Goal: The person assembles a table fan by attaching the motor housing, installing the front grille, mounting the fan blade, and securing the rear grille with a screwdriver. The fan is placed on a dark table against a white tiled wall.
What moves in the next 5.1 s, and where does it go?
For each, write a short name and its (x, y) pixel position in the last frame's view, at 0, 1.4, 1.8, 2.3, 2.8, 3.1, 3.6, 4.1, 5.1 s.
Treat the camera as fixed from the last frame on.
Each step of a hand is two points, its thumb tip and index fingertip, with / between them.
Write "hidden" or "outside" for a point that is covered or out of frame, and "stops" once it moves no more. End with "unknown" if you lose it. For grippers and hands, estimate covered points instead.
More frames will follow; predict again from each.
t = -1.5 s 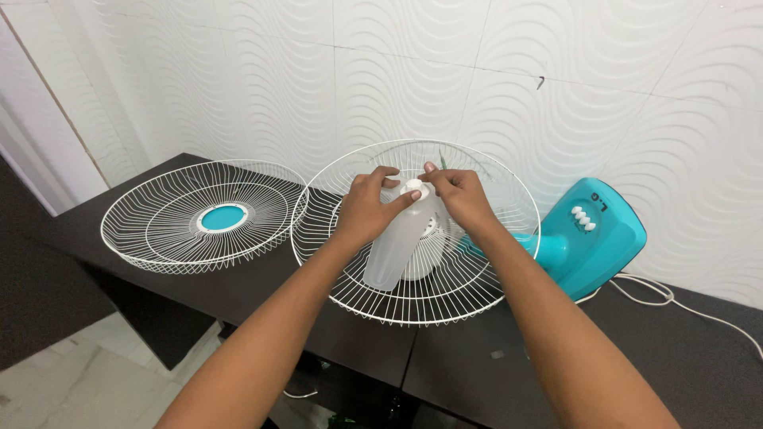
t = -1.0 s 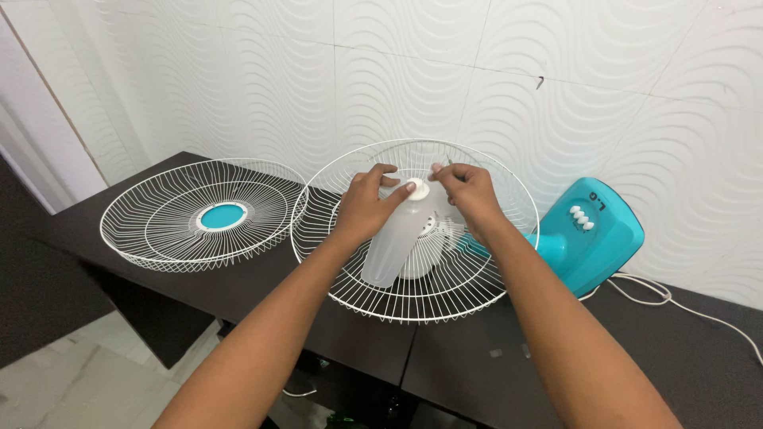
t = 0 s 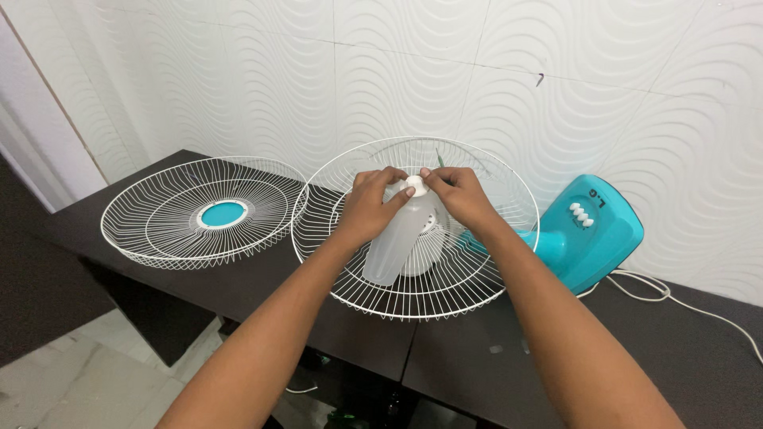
green-handled screwdriver: (441, 161) (444, 164) (448, 159) (446, 168) (417, 147) (421, 136) (408, 146) (418, 138) (428, 147)
left hand: (412, 192)/(405, 180) (408, 178)/(395, 171) (409, 186)/(395, 168) (405, 188)/(406, 176) (418, 214)/(399, 166) (412, 203)/(404, 176) (416, 215)/(403, 179) stops
right hand: (422, 173)/(419, 187) (416, 185)/(422, 188) (429, 164)/(423, 178) (417, 189)/(424, 186) (411, 193)/(416, 176) (415, 173)/(416, 164) (404, 184)/(406, 171) (407, 179)/(419, 169) (414, 193)/(422, 176)

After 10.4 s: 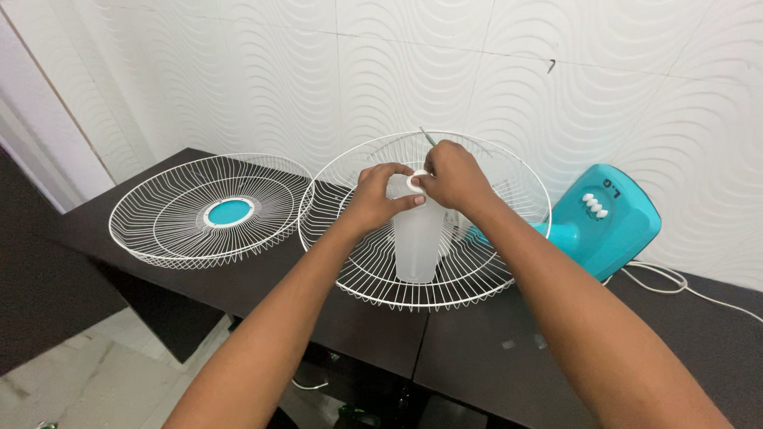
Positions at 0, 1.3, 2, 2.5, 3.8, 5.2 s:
white wire front grille with teal badge: (221, 211) (221, 211) (221, 211) (221, 211) (206, 120) (420, 187)
translucent plastic fan blade: (418, 214) (418, 218) (420, 218) (423, 217) (435, 242) (435, 242)
green-handled screwdriver: (429, 139) (431, 142) (424, 144) (431, 155) (412, 164) (566, 195)
left hand: (423, 205)/(410, 174) (421, 207)/(409, 176) (422, 209)/(410, 177) (343, 186)/(341, 177) (231, 134)/(226, 114) (337, 216)/(325, 198)
right hand: (417, 182)/(433, 176) (409, 184)/(433, 180) (414, 188)/(425, 178) (421, 185)/(421, 179) (384, 165)/(416, 113) (521, 195)/(548, 179)

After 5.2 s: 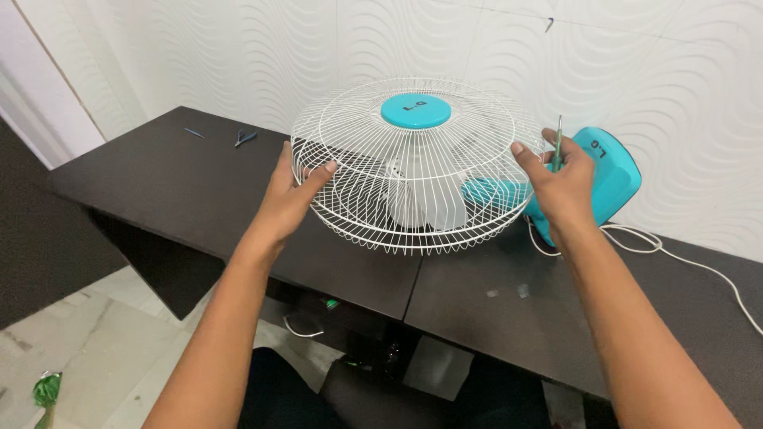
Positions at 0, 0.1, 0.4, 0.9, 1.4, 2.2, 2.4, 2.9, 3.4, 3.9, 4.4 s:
green-handled screwdriver: (557, 150) (555, 152) (553, 157) (544, 158) (553, 157) (554, 135) (550, 133) (543, 147) (545, 144) (552, 135) (538, 125)
left hand: (332, 165)/(320, 150) (332, 165)/(310, 147) (335, 174)/(294, 149) (329, 171)/(298, 148) (325, 167)/(299, 147) (314, 149)/(327, 141) (329, 157)/(333, 153) (325, 149)/(329, 146) (321, 143)/(323, 139) (401, 142)/(388, 118) (360, 56)/(385, 143)
right hand: (513, 149)/(541, 135) (511, 149)/(538, 136) (509, 154)/(534, 139) (518, 153)/(534, 141) (529, 152)/(542, 139) (544, 123)/(543, 129) (543, 122)/(542, 130) (532, 137)/(534, 141) (532, 131)/(540, 133) (531, 130)/(537, 124) (577, 96)/(556, 166)

